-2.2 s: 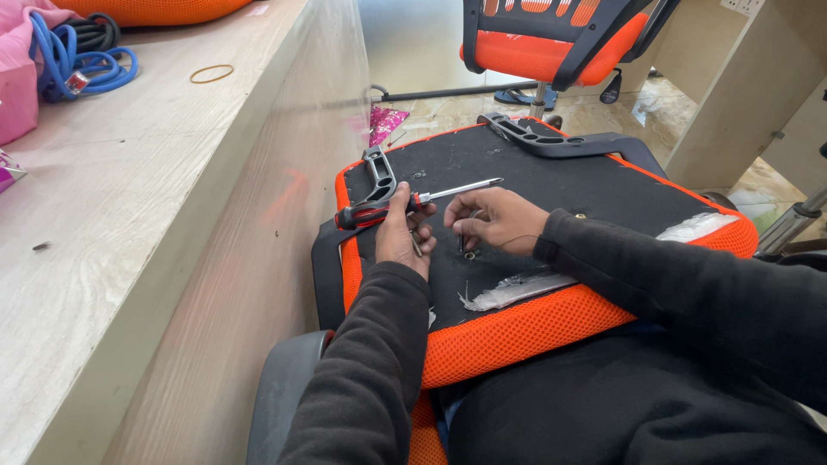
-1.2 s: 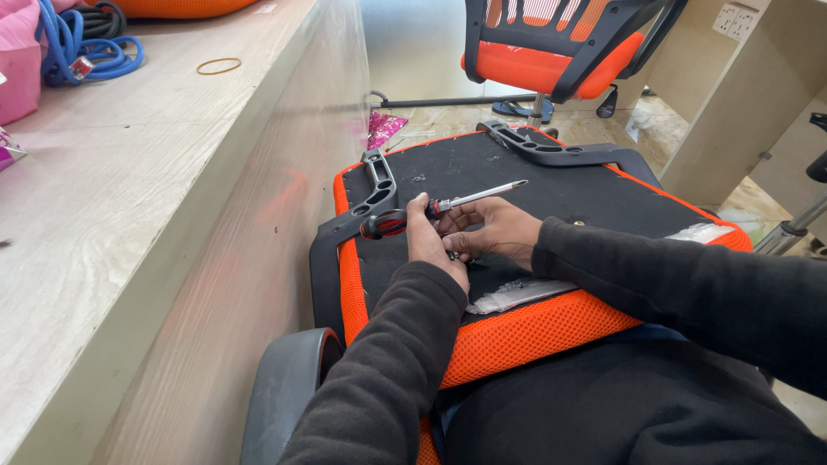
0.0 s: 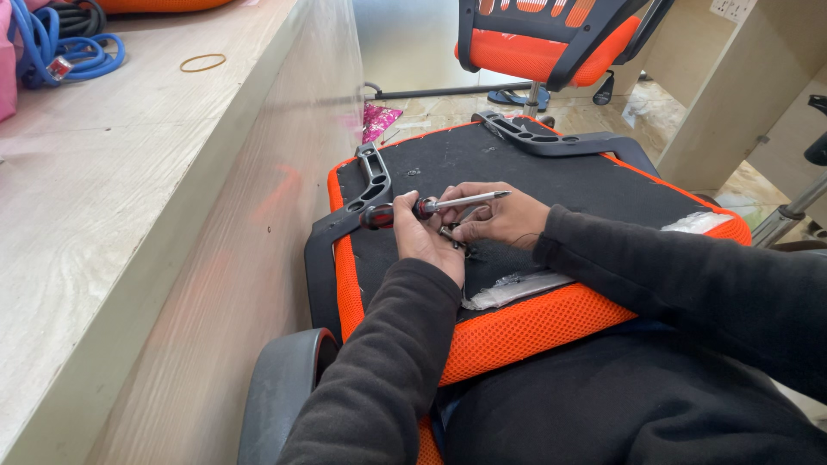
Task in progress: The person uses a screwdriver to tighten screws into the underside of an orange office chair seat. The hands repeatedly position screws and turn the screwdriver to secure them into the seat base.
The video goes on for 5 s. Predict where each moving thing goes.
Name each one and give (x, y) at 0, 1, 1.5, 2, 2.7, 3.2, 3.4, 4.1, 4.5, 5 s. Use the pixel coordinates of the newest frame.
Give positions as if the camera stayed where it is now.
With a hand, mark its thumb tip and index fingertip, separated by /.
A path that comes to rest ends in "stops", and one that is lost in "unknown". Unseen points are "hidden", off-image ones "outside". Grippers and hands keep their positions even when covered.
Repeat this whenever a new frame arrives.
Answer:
red and black screwdriver: (430, 207) (429, 209) (412, 218) (394, 217) (390, 212) (385, 210) (383, 209) (381, 209) (383, 207) (392, 201)
small metal screw: (451, 236) (442, 242) (439, 246) (474, 223) (463, 252) (461, 242) (463, 251) (460, 237) (460, 250) (460, 254)
left hand: (411, 195)/(428, 206) (408, 194)/(429, 210) (391, 206)/(416, 214) (381, 204)/(400, 211) (382, 191)/(401, 203) (374, 187)/(394, 198) (371, 186)/(392, 197) (372, 185)/(393, 198) (374, 179)/(396, 196) (394, 171)/(411, 198)
right hand: (457, 236)/(439, 211) (453, 245)/(438, 225) (453, 247)/(429, 229) (483, 225)/(468, 224) (463, 248)/(456, 241) (452, 266)/(459, 246) (457, 250)/(464, 241) (455, 257)/(455, 238) (451, 247)/(449, 238) (452, 253)/(470, 240)

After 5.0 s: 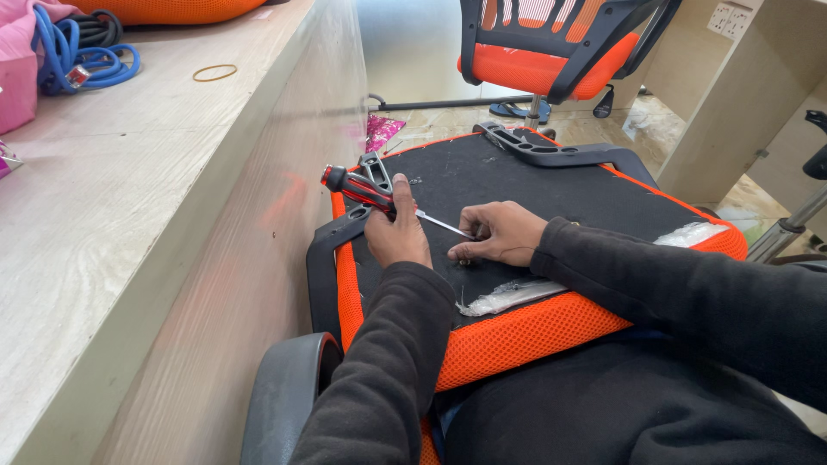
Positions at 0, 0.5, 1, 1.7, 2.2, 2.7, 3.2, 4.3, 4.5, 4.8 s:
red and black screwdriver: (395, 207) (425, 194) (466, 158) (461, 162) (439, 163) stops
left hand: (398, 178)/(414, 204) (447, 174)/(441, 201) (404, 206)/(415, 202) (470, 222)/(463, 209) (471, 236)/(461, 224) (469, 242)/(463, 233) (468, 245)/(467, 237) (467, 235)/(467, 224) stops
right hand: (455, 259)/(472, 246) (459, 229)/(451, 222) (470, 195)/(460, 197) (451, 211)/(458, 200) (451, 205)/(442, 196) (452, 209)/(446, 205) (449, 211)/(450, 201) (456, 208)/(444, 207) (456, 206)/(449, 203) (460, 207)/(447, 200)

